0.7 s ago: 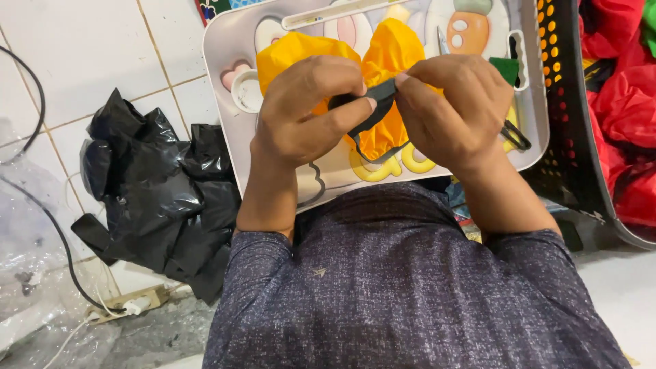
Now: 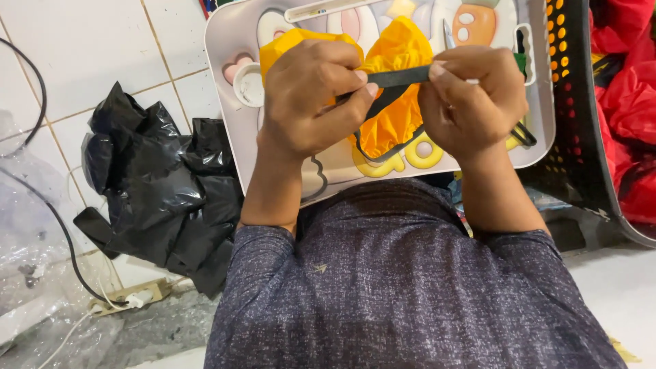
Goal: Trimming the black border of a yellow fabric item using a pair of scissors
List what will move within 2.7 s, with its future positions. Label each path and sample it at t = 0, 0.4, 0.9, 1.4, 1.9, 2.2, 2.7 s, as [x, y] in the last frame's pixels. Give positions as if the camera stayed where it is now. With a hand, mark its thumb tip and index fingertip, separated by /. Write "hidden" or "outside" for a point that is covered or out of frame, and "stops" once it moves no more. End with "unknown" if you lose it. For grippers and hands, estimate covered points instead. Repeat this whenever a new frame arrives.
yellow fabric item with black border: [381, 94] [388, 103] [379, 115] [390, 118] [373, 107] [373, 108] [379, 110]
left hand: [371, 81]/[355, 86] [382, 63]/[385, 58] [351, 64]/[349, 88] [390, 82]/[392, 77] [323, 51]/[319, 81] [314, 53]/[305, 86] [335, 88]/[356, 85]
right hand: [437, 67]/[439, 75] [414, 70]/[419, 62] [434, 72]/[434, 50] [404, 71]/[403, 65] [441, 45]/[438, 55] [459, 45]/[456, 52] [427, 51]/[418, 51]

